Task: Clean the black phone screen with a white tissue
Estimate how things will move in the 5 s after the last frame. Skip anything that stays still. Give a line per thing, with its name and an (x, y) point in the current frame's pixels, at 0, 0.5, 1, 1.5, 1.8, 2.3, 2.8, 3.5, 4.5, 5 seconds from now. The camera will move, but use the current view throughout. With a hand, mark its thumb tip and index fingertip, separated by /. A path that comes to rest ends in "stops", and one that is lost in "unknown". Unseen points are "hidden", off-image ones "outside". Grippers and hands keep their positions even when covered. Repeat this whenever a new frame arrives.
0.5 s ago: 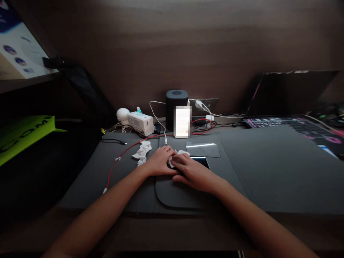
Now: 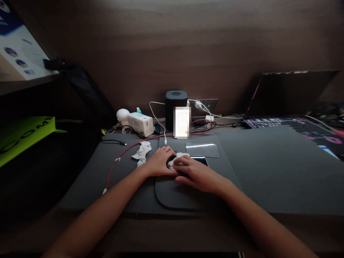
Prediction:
crumpled white tissue: (177, 160) (178, 161) (179, 168) (188, 173) (191, 169) (197, 174) (202, 168) (181, 168) (177, 164) (185, 173)
right hand: (178, 179)/(171, 171) (180, 178)/(174, 172) (184, 174)/(181, 176) (188, 169)/(191, 179) (191, 164)/(195, 173) (194, 167)/(200, 177) (197, 162)/(204, 173) (183, 167)/(182, 174) (178, 174)/(176, 172) (186, 170)/(189, 177)

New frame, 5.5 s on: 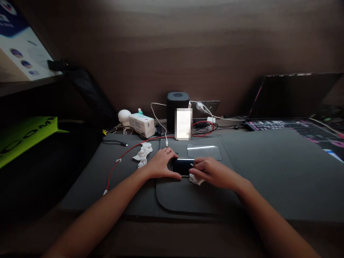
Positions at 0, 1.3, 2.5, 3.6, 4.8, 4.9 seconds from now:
crumpled white tissue: (196, 178) (181, 166) (180, 165) (187, 173) (192, 178) (197, 179)
right hand: (190, 169)/(197, 179) (180, 172)/(179, 175) (178, 175)/(176, 173) (190, 172)/(191, 176) (194, 174)/(194, 179) (197, 176)/(198, 181)

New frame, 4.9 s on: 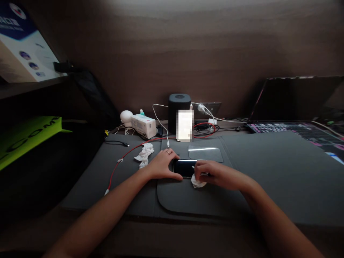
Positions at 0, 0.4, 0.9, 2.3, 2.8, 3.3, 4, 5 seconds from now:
crumpled white tissue: (198, 181) (188, 171) (192, 164) (177, 168) (184, 170) (194, 175) (191, 171) (194, 173)
right hand: (198, 177)/(199, 182) (191, 170)/(185, 168) (196, 167)/(188, 167) (183, 174)/(174, 175) (188, 173)/(182, 174) (198, 175)/(194, 177) (196, 172)/(193, 173) (192, 169)/(193, 171)

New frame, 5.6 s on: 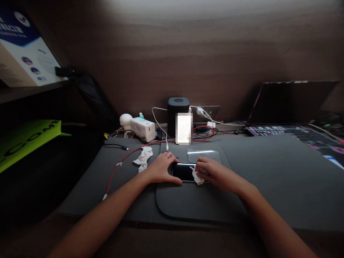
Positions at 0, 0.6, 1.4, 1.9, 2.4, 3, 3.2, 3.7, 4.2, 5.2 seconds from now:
crumpled white tissue: (198, 176) (198, 172) (200, 175) (189, 168) (175, 166) (178, 169) (177, 168) (186, 171) (189, 172) (202, 175)
right hand: (198, 172)/(201, 176) (197, 170)/(195, 175) (198, 172)/(196, 176) (191, 170)/(187, 172) (177, 190)/(170, 174) (180, 185)/(174, 180) (179, 187)/(173, 177) (191, 175)/(182, 175) (194, 173)/(190, 176) (201, 174)/(198, 177)

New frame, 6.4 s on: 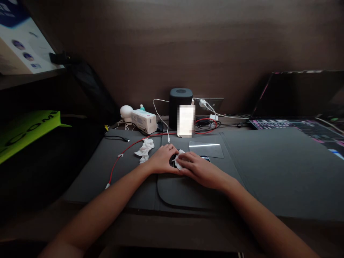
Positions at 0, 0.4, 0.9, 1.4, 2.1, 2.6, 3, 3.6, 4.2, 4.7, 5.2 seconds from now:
crumpled white tissue: (180, 160) (188, 164) (184, 157) (204, 164) (199, 164) (185, 164) (201, 168) (196, 165) (200, 164) (201, 168) (198, 165)
right hand: (180, 172)/(173, 164) (192, 170)/(185, 173) (187, 160)/(181, 160) (205, 165)/(200, 169) (201, 163)/(199, 168) (188, 167)/(184, 171) (202, 167)/(202, 172) (199, 165)/(197, 169) (201, 163)/(200, 166) (201, 165)/(202, 170) (200, 163)/(199, 167)

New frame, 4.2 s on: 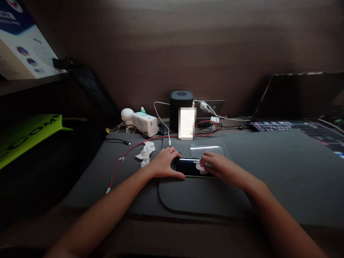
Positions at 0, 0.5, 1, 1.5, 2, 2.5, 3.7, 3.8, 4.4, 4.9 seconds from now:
crumpled white tissue: (202, 167) (203, 172) (199, 168) (202, 170) (200, 173) (191, 172) (199, 161) (203, 163) (196, 167) (198, 170)
right hand: (203, 166)/(202, 170) (203, 169)/(204, 173) (202, 167)/(201, 170) (202, 168)/(202, 172) (201, 172)/(201, 174) (195, 172)/(194, 174) (198, 165)/(192, 167) (205, 164)/(203, 169) (197, 167)/(196, 169) (199, 168)/(198, 170)

